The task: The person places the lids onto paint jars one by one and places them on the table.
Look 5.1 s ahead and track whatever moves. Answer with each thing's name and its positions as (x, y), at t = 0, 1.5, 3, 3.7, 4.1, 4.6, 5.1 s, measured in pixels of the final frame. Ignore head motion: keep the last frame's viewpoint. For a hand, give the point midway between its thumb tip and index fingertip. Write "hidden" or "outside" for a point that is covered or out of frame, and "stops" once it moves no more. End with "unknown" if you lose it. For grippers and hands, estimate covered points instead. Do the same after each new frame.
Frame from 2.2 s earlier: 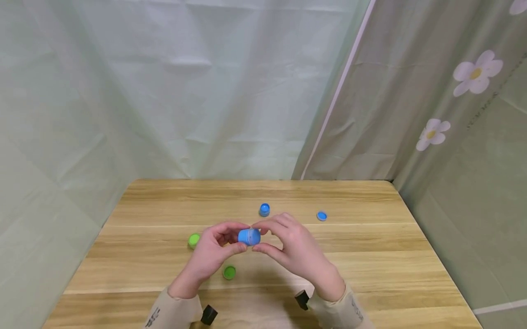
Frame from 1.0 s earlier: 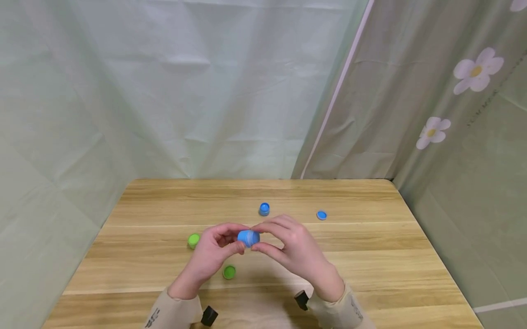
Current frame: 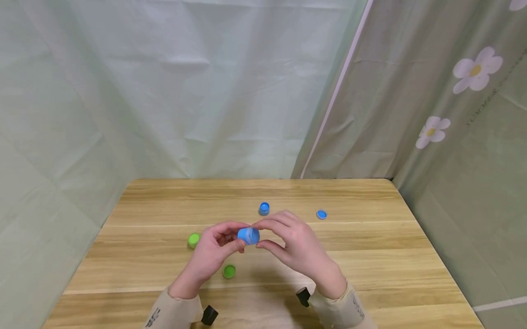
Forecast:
blue paint jar: (245, 235) (246, 236) (246, 237) (245, 235) (235, 233) (232, 235) (233, 239)
blue jar lid: (254, 236) (256, 235) (257, 236) (252, 234) (237, 230) (232, 232) (233, 236)
right hand: (246, 238) (245, 241) (246, 242) (252, 225) (273, 222) (292, 231) (295, 235)

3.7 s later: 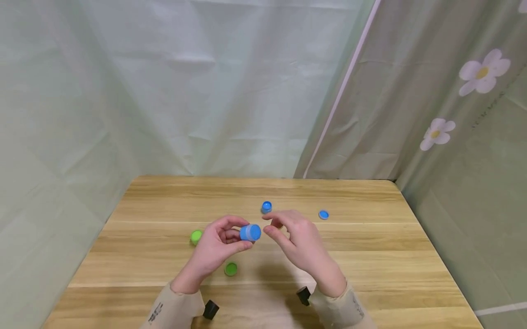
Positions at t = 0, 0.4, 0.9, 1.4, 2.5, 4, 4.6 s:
blue paint jar: (247, 233) (237, 231) (235, 233) (235, 237) stops
blue jar lid: (254, 232) (239, 228) (234, 230) (235, 235) stops
green paint jar: hidden (279, 223) (279, 223) (279, 223) (279, 223) (278, 222) (236, 216)
left hand: (241, 235) (236, 232) (230, 232) (230, 237) (236, 231) (271, 223) (233, 216)
right hand: (254, 224) (276, 221) (294, 230) (297, 235) (300, 234) (309, 237) (285, 249)

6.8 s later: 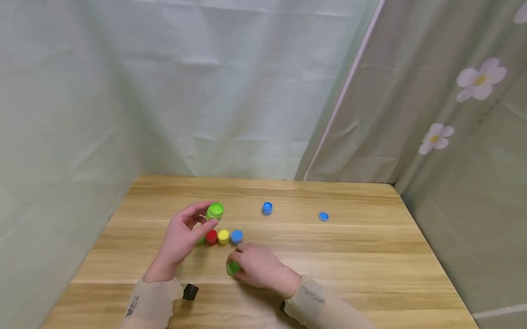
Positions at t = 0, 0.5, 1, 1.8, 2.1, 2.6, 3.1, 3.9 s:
green paint jar: (215, 212) (216, 213) (215, 213) (219, 215) (221, 215) (227, 219) (231, 221) (239, 228)
green jar lid: (233, 268) (243, 261) (256, 244) (271, 233) (274, 228) (274, 222) (271, 219) (255, 226)
left hand: (206, 213) (207, 214) (207, 215) (210, 216) (212, 217) (218, 221) (224, 223) (231, 230)
right hand: (222, 272) (229, 261) (245, 247) (257, 234) (261, 226) (261, 221) (256, 220) (245, 228)

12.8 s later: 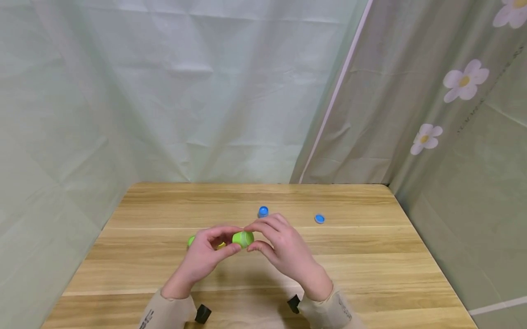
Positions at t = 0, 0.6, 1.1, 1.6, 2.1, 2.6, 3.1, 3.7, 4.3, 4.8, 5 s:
green paint jar: (240, 239) (240, 238) (240, 238) (240, 237) (240, 239) (240, 238) (237, 234) (234, 230) (243, 233) (249, 238) (249, 241)
green jar lid: (249, 239) (248, 235) (249, 236) (249, 236) (249, 237) (249, 236) (242, 231) (239, 228) (246, 230) (250, 235) (250, 238)
left hand: (232, 240) (232, 239) (233, 239) (233, 240) (232, 241) (233, 240) (228, 237) (227, 231) (238, 234) (245, 239) (244, 244)
right hand: (237, 240) (237, 238) (238, 239) (237, 238) (237, 240) (236, 239) (250, 227) (273, 223) (290, 226) (291, 229) (291, 231)

